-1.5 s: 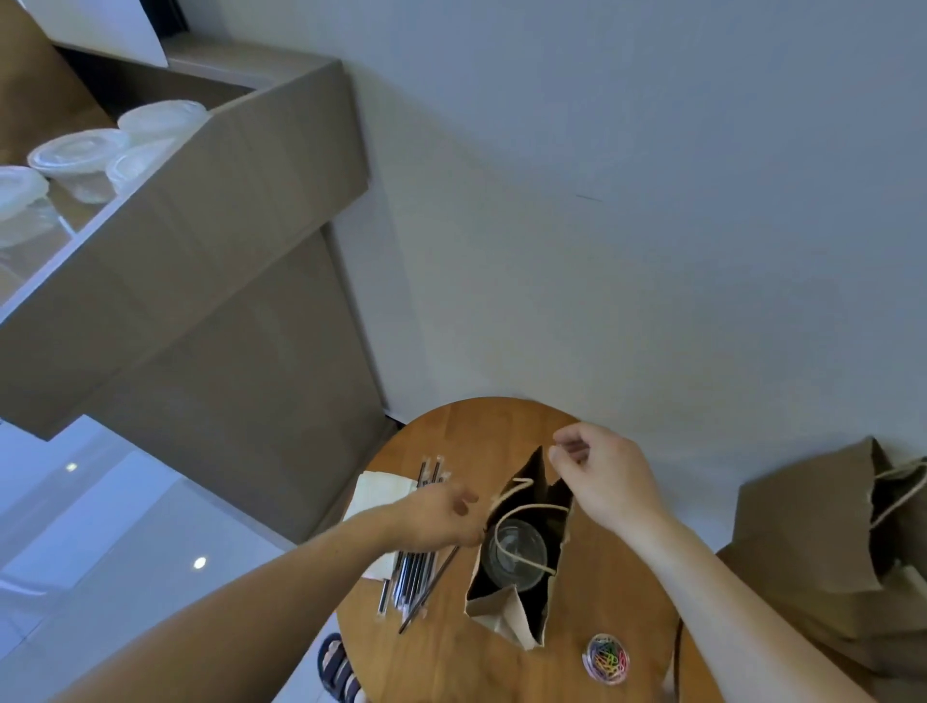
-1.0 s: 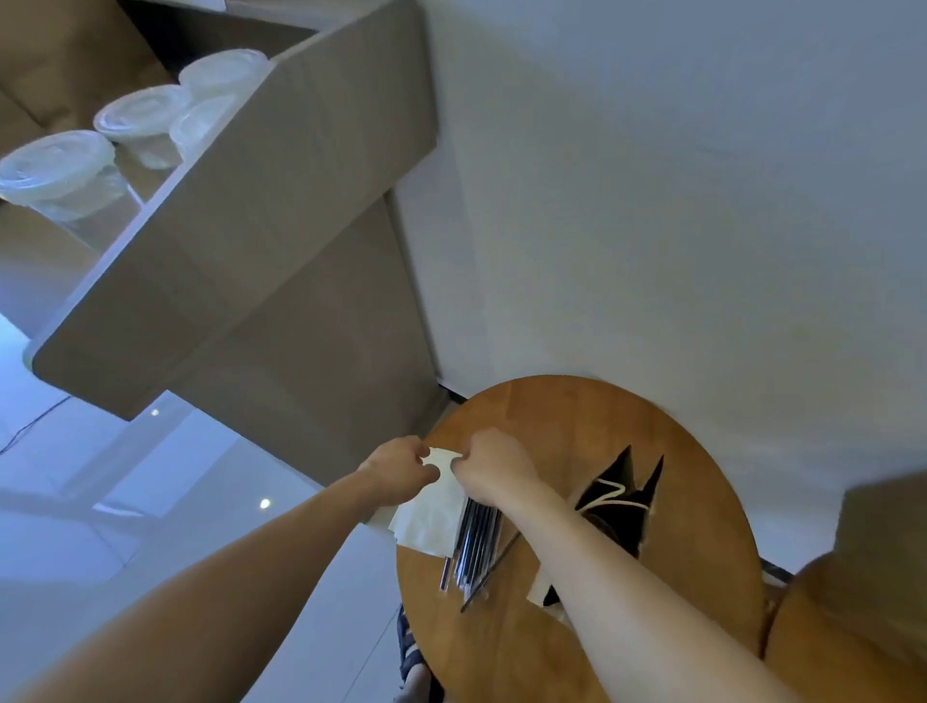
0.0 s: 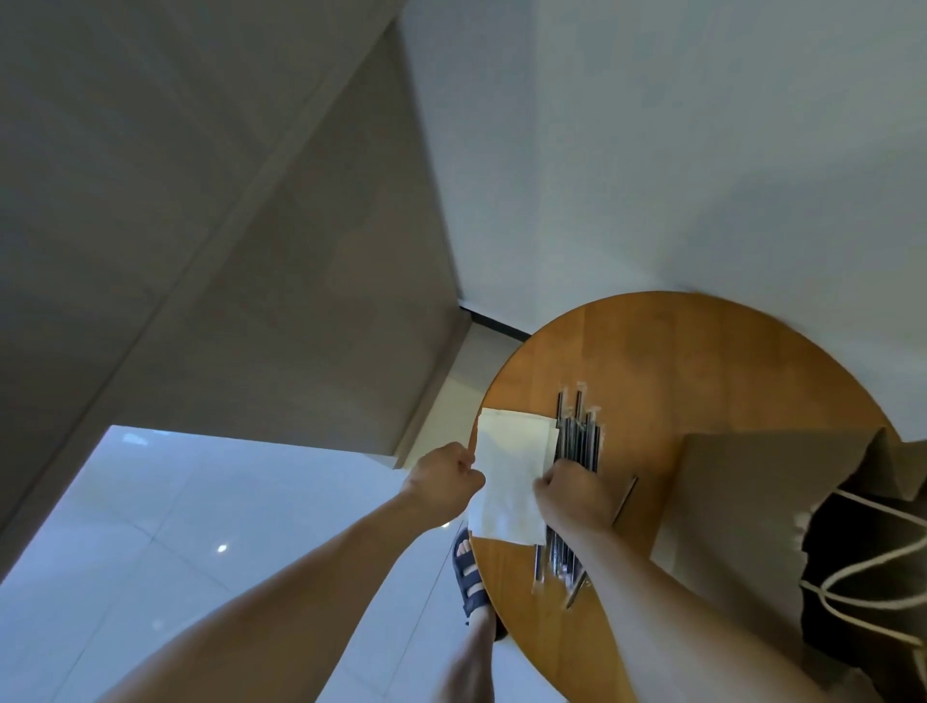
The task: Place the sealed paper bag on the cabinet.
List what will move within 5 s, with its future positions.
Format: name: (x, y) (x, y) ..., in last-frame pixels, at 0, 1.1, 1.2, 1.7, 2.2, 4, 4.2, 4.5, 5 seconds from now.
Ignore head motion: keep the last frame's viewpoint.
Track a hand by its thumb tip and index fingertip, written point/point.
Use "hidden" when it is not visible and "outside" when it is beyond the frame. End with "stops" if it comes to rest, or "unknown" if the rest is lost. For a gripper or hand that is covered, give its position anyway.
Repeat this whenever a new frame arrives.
brown paper bag: (797, 544) (797, 544) (797, 544) (797, 544) (797, 544) (818, 570) (816, 577) (822, 597) (802, 589)
white tissue: (511, 475) (531, 476) (533, 477) (613, 382) outside (762, 550) (747, 548) (794, 605) (845, 616)
wrapped black chopsticks: (620, 510) (604, 538) (606, 539) (593, 431) (858, 421) (757, 553) (755, 555) (825, 602) (859, 630)
left hand: (474, 470)/(472, 459) (529, 466)/(519, 459) (529, 458)/(521, 453) (576, 391)/(596, 385) (865, 303)/(871, 277) (757, 546)/(729, 540) (752, 542)/(722, 534) (779, 550)/(758, 560) (816, 617)/(800, 572)
right hand: (547, 479)/(549, 500) (604, 523)/(618, 520) (606, 521)/(616, 517) (577, 416)/(587, 404) (847, 400)/(887, 331) (768, 520)/(754, 510) (761, 534)/(755, 521) (787, 512)/(791, 521) outside/(915, 590)

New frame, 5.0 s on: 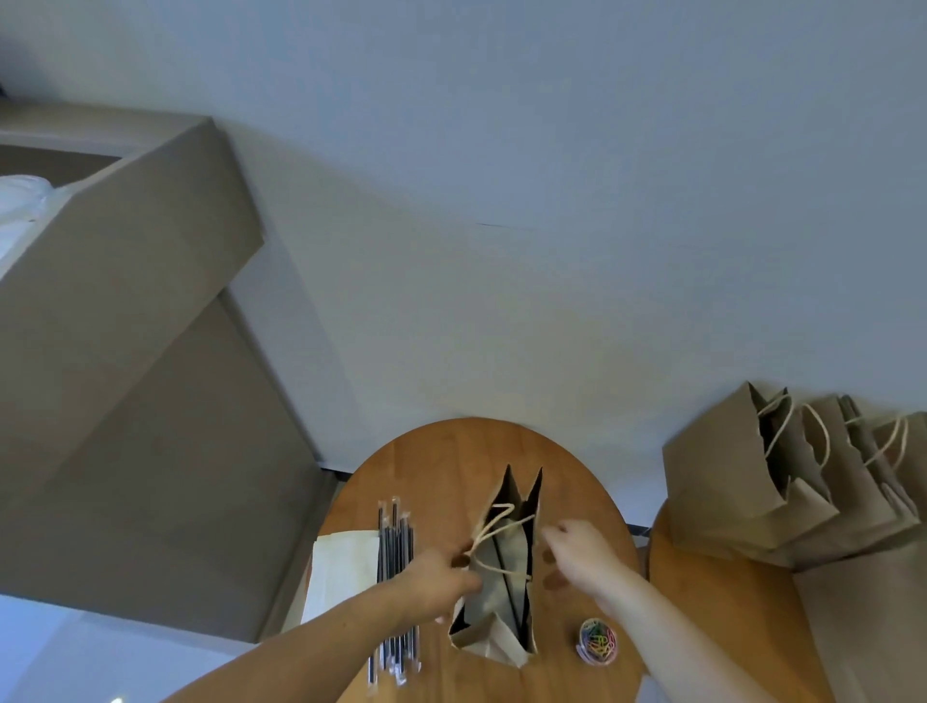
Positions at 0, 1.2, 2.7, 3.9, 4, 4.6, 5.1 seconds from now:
brown paper bag: (500, 580) (521, 565) (536, 557) (512, 569) (511, 567) (514, 561) (512, 558)
left hand: (478, 580)/(482, 561) (504, 524)/(491, 530) (503, 522)/(500, 524) (502, 513)/(496, 516) (502, 511)/(496, 513) (503, 502)/(499, 512) (497, 503)/(496, 512)
right hand: (544, 528)/(538, 552) (544, 517)/(547, 516) (585, 633)/(587, 648) (517, 521)/(522, 509) (513, 515)/(512, 486) (513, 500)/(508, 496) (511, 504)/(506, 498)

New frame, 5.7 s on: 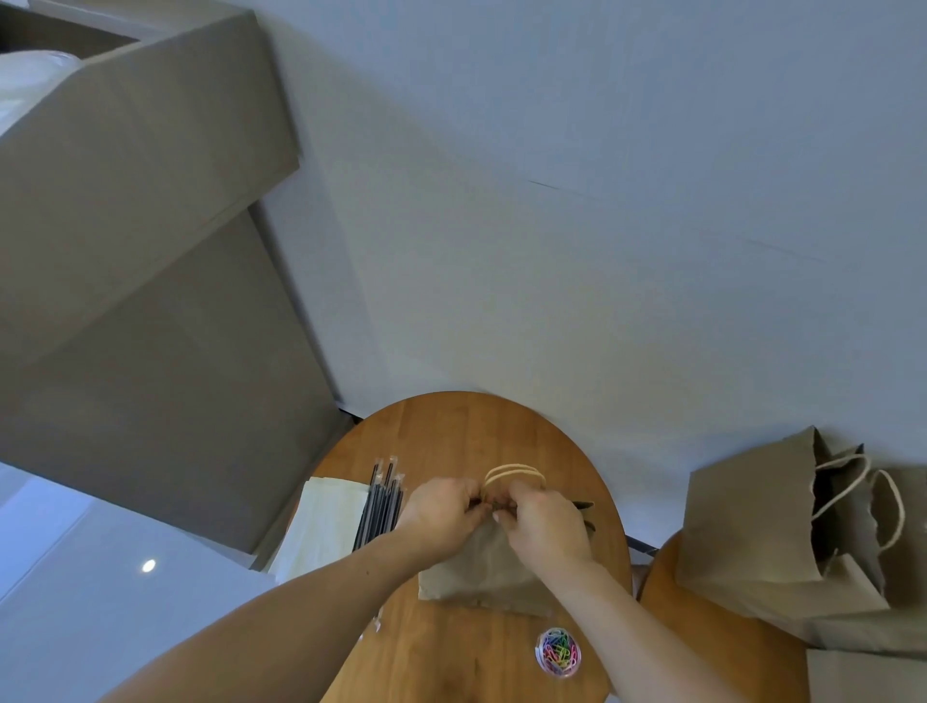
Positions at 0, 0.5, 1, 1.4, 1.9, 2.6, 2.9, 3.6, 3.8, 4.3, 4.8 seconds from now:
brown paper bag: (488, 562) (486, 572) (499, 559) (491, 560) (286, 588) outside outside outside outside outside outside
small paper clip: (491, 506) (489, 515) (510, 512) hidden hidden hidden hidden hidden hidden hidden hidden
left hand: (483, 501)/(480, 509) (486, 510)/(485, 515) (428, 536)/(430, 473) (415, 529)/(413, 545) (167, 576)/(178, 581) unknown
right hand: (494, 502)/(498, 493) (490, 516)/(492, 498) (556, 536)/(583, 472) (553, 536)/(556, 532) (376, 527)/(380, 533) outside unknown

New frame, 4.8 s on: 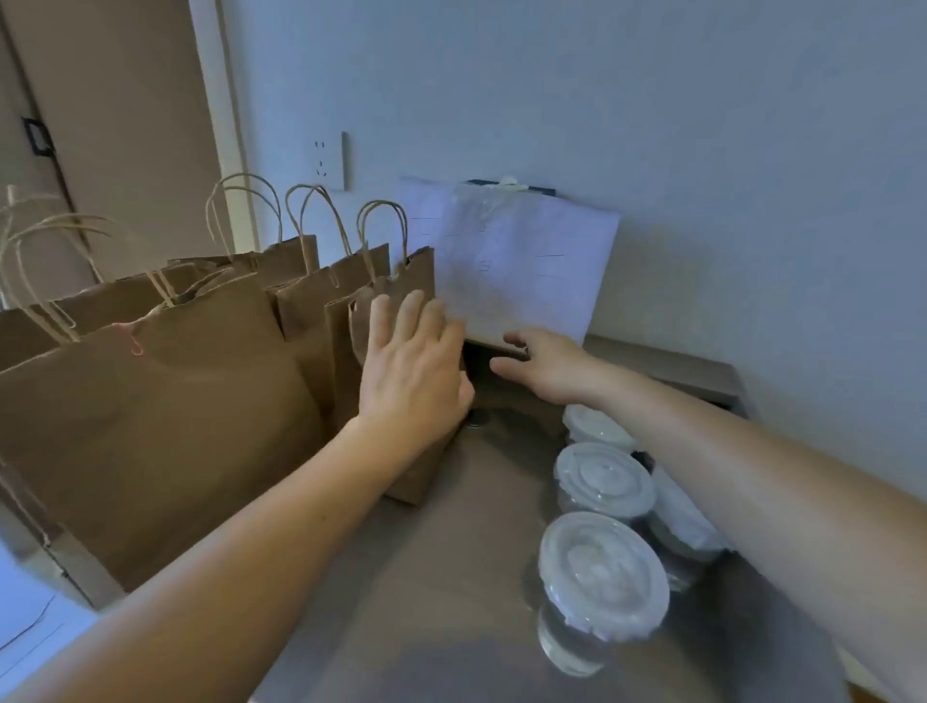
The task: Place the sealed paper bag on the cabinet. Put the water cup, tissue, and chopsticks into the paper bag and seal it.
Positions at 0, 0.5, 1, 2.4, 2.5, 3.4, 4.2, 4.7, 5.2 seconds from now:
left hand: (456, 374)/(451, 326) outside/(909, 456) outside outside outside outside outside outside outside
right hand: (490, 357)/(505, 330) outside outside outside outside outside outside outside outside

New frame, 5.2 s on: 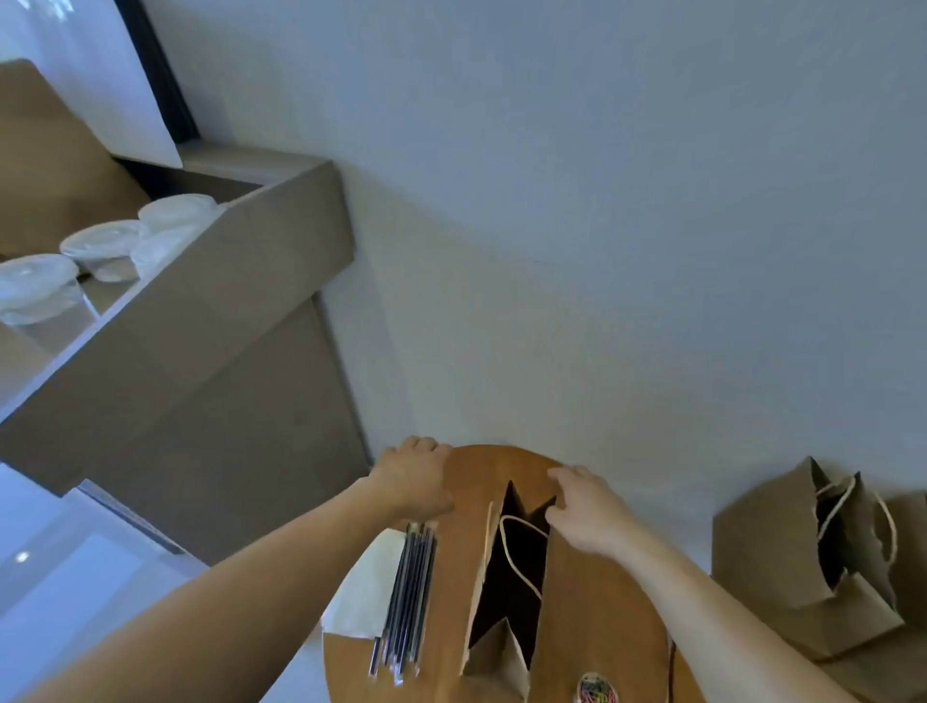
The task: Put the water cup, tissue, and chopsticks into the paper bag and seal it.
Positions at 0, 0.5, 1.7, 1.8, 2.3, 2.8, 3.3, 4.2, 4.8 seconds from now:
brown paper bag: (507, 594) (507, 594) (507, 594) (507, 594) (507, 594) (506, 597) (520, 605) (512, 591) (509, 624)
clear lidded water cup: (41, 300) (41, 300) (28, 248) (56, 203) (438, 326) (537, 463) (531, 518) (480, 609) (487, 591)
left hand: (454, 491)/(448, 452) (261, 276)/(265, 230) outside (31, 190)/(37, 144) (392, 316)/(407, 271) (490, 601)/(491, 538) (473, 549)/(468, 574) (456, 563)/(457, 578) (462, 606)/(471, 569)
right hand: (550, 507)/(549, 465) (328, 300)/(333, 268) (18, 261)/outside (47, 223)/(19, 120) (421, 347)/(443, 255) (528, 481)/(544, 406) (530, 552)/(522, 462) (496, 620)/(488, 562) (506, 577)/(520, 570)

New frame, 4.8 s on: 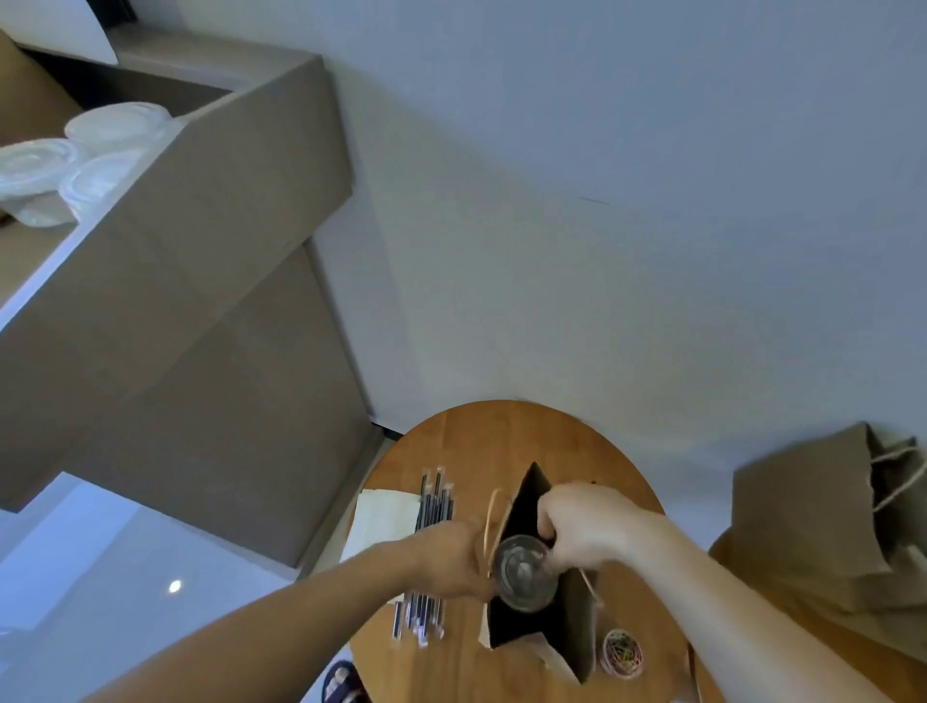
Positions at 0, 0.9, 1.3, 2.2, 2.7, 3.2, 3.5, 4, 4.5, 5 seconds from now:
brown paper bag: (540, 594) (543, 572) (543, 572) (543, 572) (543, 572) (543, 572) (543, 572) (543, 572) (535, 582) (553, 596)
white tissue: (381, 522) (373, 535) (386, 533) (376, 528) (378, 531) (393, 462) (403, 433) (516, 392) (564, 413) (547, 530)
wrapped black chopsticks: hidden hidden hidden hidden (445, 549) (387, 484) (400, 446) (509, 390) (557, 417) (539, 522)
left hand: (500, 592)/(503, 547) (341, 519)/(345, 505) (329, 537)/(335, 524) (361, 511)/(367, 523) (367, 513)/(373, 520) (387, 466)/(396, 460) (405, 428)/(410, 427) (519, 369)/(520, 363) (515, 575)/(502, 554) (498, 524)/(489, 553)
right hand: (548, 561)/(564, 555) (376, 548)/(390, 554) (361, 553)/(379, 555) (418, 544)/(426, 544) (443, 552)/(441, 553) (383, 500)/(384, 503) (393, 456)/(426, 434) (502, 392)/(509, 392) (557, 416)/(560, 407) (544, 533)/(545, 528)

